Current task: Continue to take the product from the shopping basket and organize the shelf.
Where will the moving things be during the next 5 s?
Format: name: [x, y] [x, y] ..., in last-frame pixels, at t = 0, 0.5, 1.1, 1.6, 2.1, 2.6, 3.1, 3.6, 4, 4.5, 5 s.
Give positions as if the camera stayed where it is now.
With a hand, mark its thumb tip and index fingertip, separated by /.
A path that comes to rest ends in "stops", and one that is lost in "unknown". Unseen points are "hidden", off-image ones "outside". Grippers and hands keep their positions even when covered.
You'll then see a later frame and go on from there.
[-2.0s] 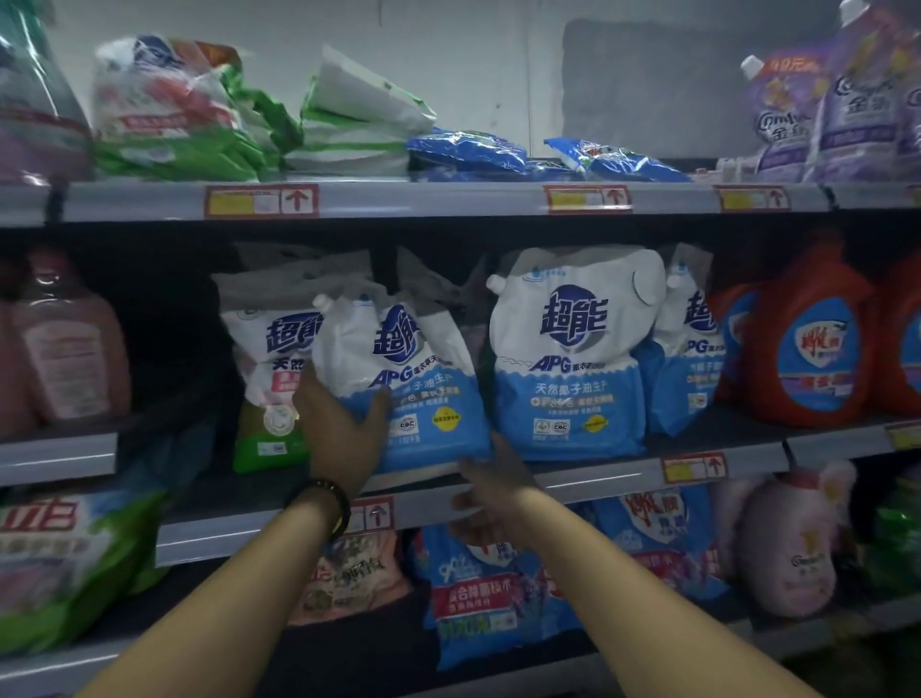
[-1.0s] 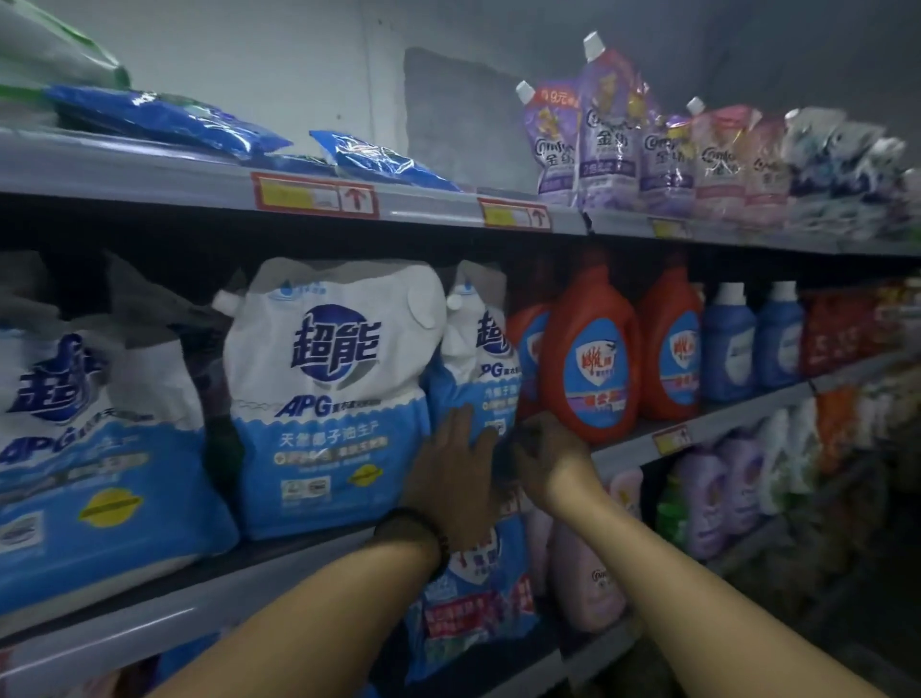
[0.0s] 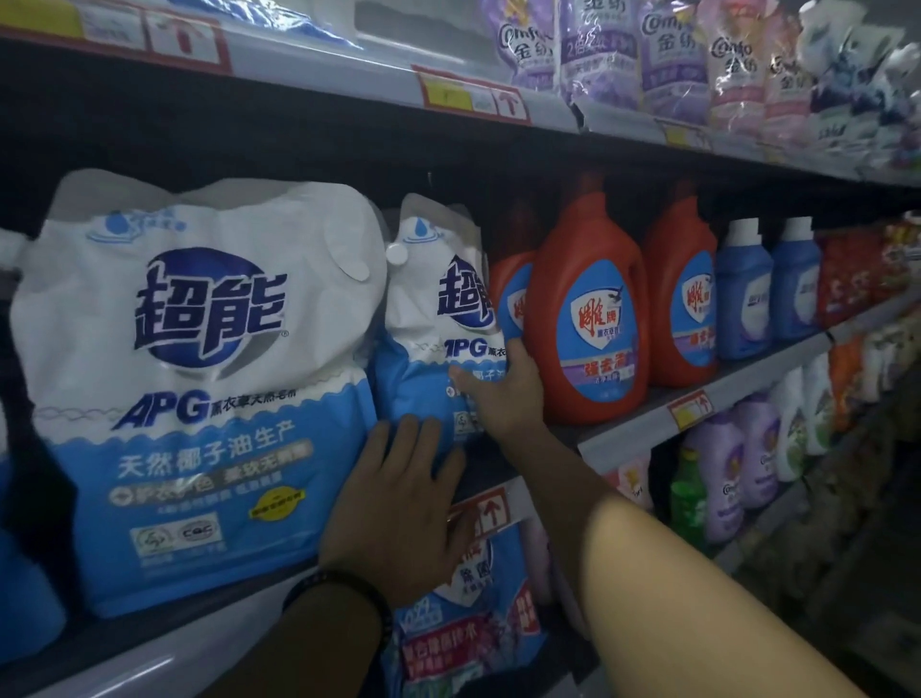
blue and white detergent pouch: [20, 561] [20, 561] [20, 561] [20, 561] outside outside outside [474, 369] [482, 324] [474, 322] [464, 344]
left hand: [466, 512]/[434, 459] [474, 507]/[431, 475] [465, 531]/[447, 492] outside/[46, 678] outside outside outside [440, 518]/[356, 441] [467, 432]/[449, 292] [488, 436]/[508, 356] [481, 509]/[475, 433]
right hand: [443, 366]/[479, 362] [445, 369]/[494, 347] [461, 414]/[495, 376] [150, 559]/[178, 537] outside outside outside/[113, 603] [561, 478]/[590, 446] [533, 388]/[550, 363] [524, 377]/[551, 353] [518, 460]/[536, 413]

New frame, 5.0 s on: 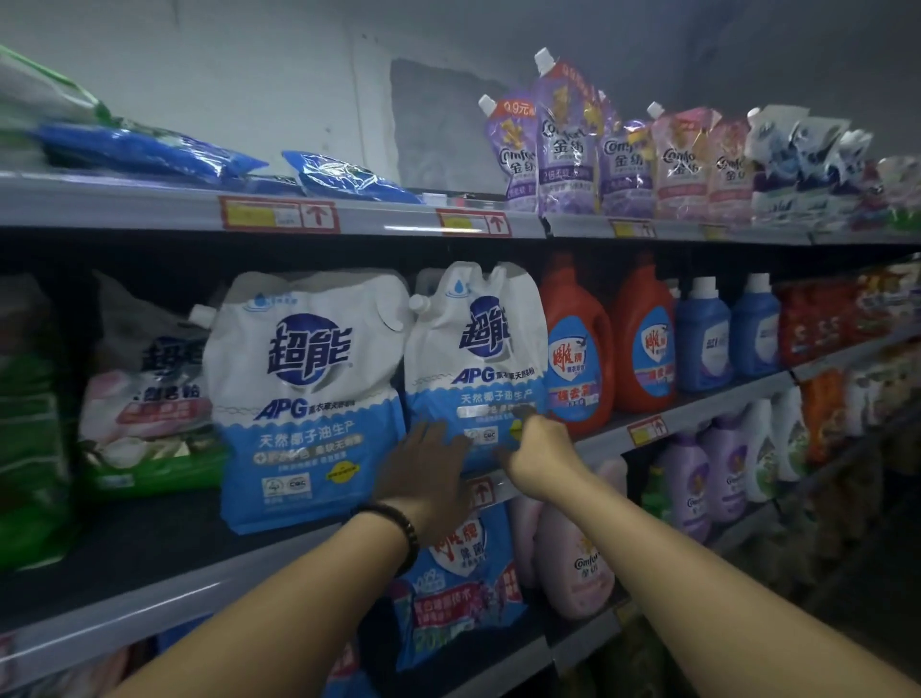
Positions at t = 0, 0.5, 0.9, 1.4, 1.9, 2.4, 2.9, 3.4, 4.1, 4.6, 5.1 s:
left hand: [469, 482]/[469, 436] [196, 597]/[184, 574] outside outside outside outside outside outside outside outside unknown
right hand: [496, 454]/[512, 425] [212, 523]/[246, 477] outside outside outside outside outside outside outside outside outside

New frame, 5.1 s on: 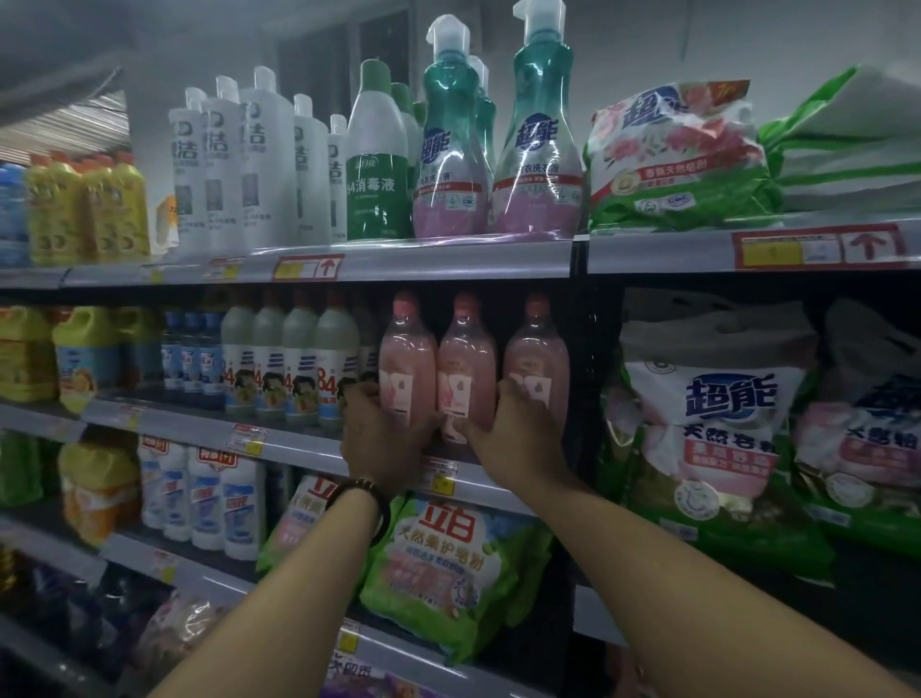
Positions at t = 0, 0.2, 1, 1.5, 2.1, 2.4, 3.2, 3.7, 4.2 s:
green soap powder bag: [449, 564] [449, 564] [449, 564] [445, 560] [457, 540] [463, 549] stops
left hand: [446, 418]/[385, 389] [440, 415]/[387, 393] [382, 472]/[353, 449] [463, 645]/[395, 583] [487, 614]/[416, 571] [488, 630]/[414, 581] outside outside outside
right hand: [454, 418]/[484, 398] [458, 426]/[481, 401] [488, 426]/[499, 406] [479, 608]/[500, 619] [478, 581]/[495, 555] [481, 600]/[506, 577] outside outside outside

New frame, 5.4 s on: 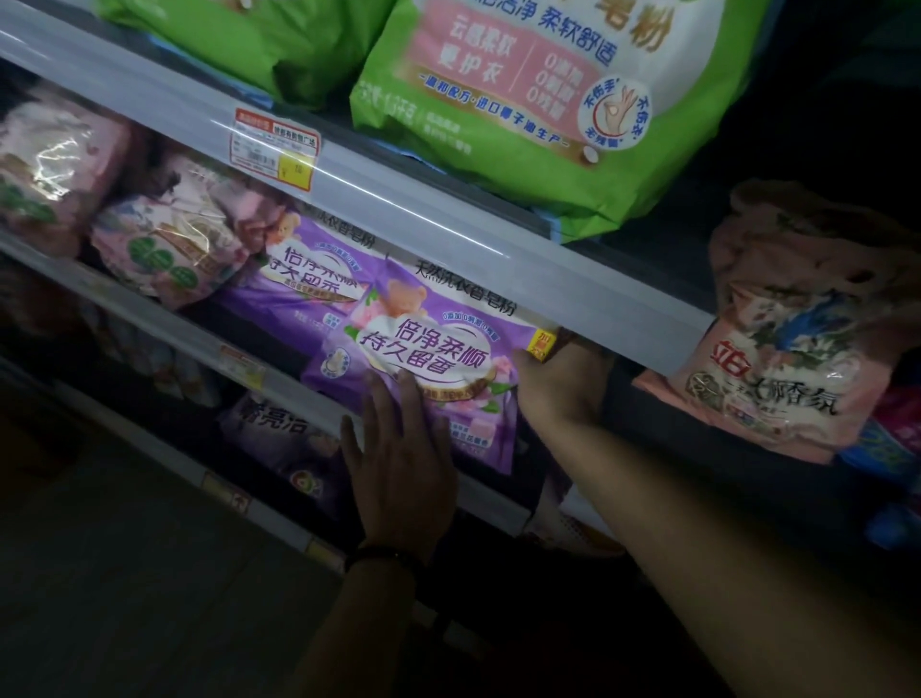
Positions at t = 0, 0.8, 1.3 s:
purple soap powder bag: [429, 357] [443, 359] [516, 451]
left hand: [437, 415]/[403, 376] [438, 487]/[404, 410] outside
right hand: [510, 344]/[556, 330] [421, 546]/[442, 461] outside

